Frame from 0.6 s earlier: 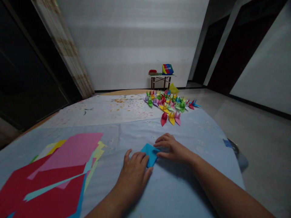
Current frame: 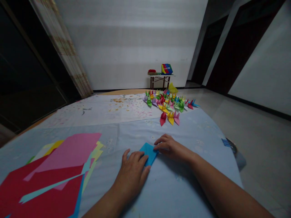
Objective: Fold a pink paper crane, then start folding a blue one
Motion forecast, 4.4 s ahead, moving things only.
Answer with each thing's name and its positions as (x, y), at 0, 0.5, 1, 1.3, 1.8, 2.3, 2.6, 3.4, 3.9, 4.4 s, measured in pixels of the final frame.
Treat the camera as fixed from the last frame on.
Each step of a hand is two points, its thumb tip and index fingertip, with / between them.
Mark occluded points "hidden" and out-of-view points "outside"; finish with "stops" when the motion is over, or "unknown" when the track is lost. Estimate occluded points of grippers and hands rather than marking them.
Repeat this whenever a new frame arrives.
left hand: (149, 166)/(150, 159) (148, 167)/(152, 161) (150, 169)/(152, 165) (150, 169)/(156, 164) (149, 171)/(156, 167) (147, 173)/(156, 169) (147, 175)/(155, 169) stops
right hand: (159, 152)/(153, 151) (157, 152)/(154, 152) (152, 152)/(151, 152) (152, 151)/(150, 152) (152, 152)/(150, 152) (152, 152)/(150, 152) (152, 153)/(150, 152) (151, 153)/(150, 151) (152, 152)/(152, 149) (154, 147)/(156, 145)

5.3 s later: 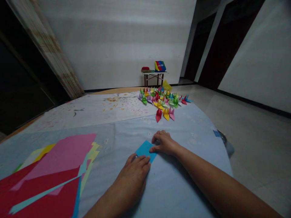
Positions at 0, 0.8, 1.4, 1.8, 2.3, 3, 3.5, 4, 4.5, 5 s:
blue folded origami paper: (146, 150) (146, 155) (144, 154) (145, 155) (143, 155) (146, 157) (147, 155) (148, 155) stops
left hand: (145, 177)/(154, 167) (139, 164)/(145, 151) (140, 163)/(145, 158) (143, 162)/(145, 163) (138, 158)/(142, 156) (142, 153)/(143, 153) (144, 150)/(146, 150) (144, 151)/(146, 150) (144, 152)/(145, 152) (146, 161)/(147, 153)
right hand: (150, 152)/(153, 143) (148, 149)/(148, 145) (148, 168)/(145, 154) (149, 172)/(144, 156) (150, 168)/(148, 162) (151, 158)/(144, 151) (152, 156)/(147, 150) (153, 152)/(147, 148) (152, 152)/(149, 149) (151, 153)/(149, 146)

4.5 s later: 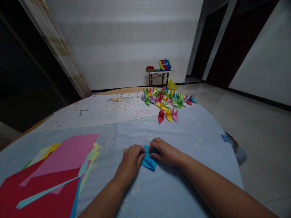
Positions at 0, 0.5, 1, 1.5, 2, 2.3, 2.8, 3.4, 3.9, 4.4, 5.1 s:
left hand: (144, 155)/(145, 155) (146, 165)/(147, 156) (145, 164)/(147, 154) (147, 165)/(148, 155) (146, 166)/(148, 155) (146, 166)/(149, 155) (146, 169)/(149, 156) (144, 181)/(153, 164) (145, 180)/(154, 165) (147, 183)/(154, 167) (143, 184)/(154, 172)

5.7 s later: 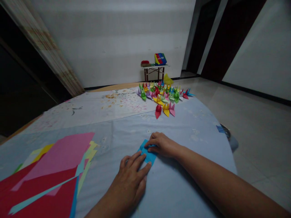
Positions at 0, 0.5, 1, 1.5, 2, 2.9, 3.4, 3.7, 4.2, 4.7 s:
left hand: (140, 177)/(152, 166) (140, 174)/(151, 164) (140, 175)/(151, 165) (141, 147)/(142, 147) (140, 147)/(141, 147) (132, 142)/(135, 140) (151, 176)/(150, 157) (150, 179)/(151, 160) (149, 180)/(153, 167) (150, 175)/(152, 161)

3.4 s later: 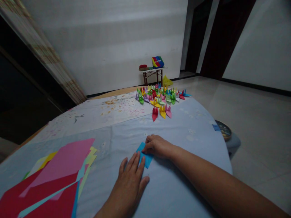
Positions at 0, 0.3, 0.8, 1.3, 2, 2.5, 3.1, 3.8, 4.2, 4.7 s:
blue folded origami paper: (145, 154) (145, 154) (144, 155) (144, 156) (143, 155) (143, 151) (134, 150) (140, 153) stops
left hand: (147, 177)/(147, 159) (146, 180)/(147, 162) (145, 181)/(149, 168) (146, 177)/(148, 163) (142, 170)/(146, 162) (139, 164)/(142, 154) (135, 151)/(136, 147) (136, 160)/(139, 153) (137, 162)/(142, 154) (138, 164)/(144, 158)
right hand: (145, 153)/(142, 152) (145, 154)/(142, 152) (145, 154)/(142, 153) (144, 151)/(142, 151) (148, 148)/(149, 145) (145, 146)/(147, 143) (139, 148)/(135, 143) (145, 150)/(141, 146) (150, 157)/(144, 149) (148, 153)/(147, 151)

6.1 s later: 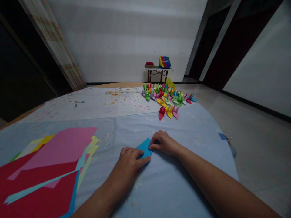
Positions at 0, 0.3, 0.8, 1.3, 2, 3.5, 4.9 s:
left hand: (144, 164)/(153, 159) (143, 165)/(152, 161) (141, 164)/(152, 160) (141, 167)/(153, 163) (143, 167)/(155, 163) (139, 170)/(154, 157) (142, 171)/(152, 163)

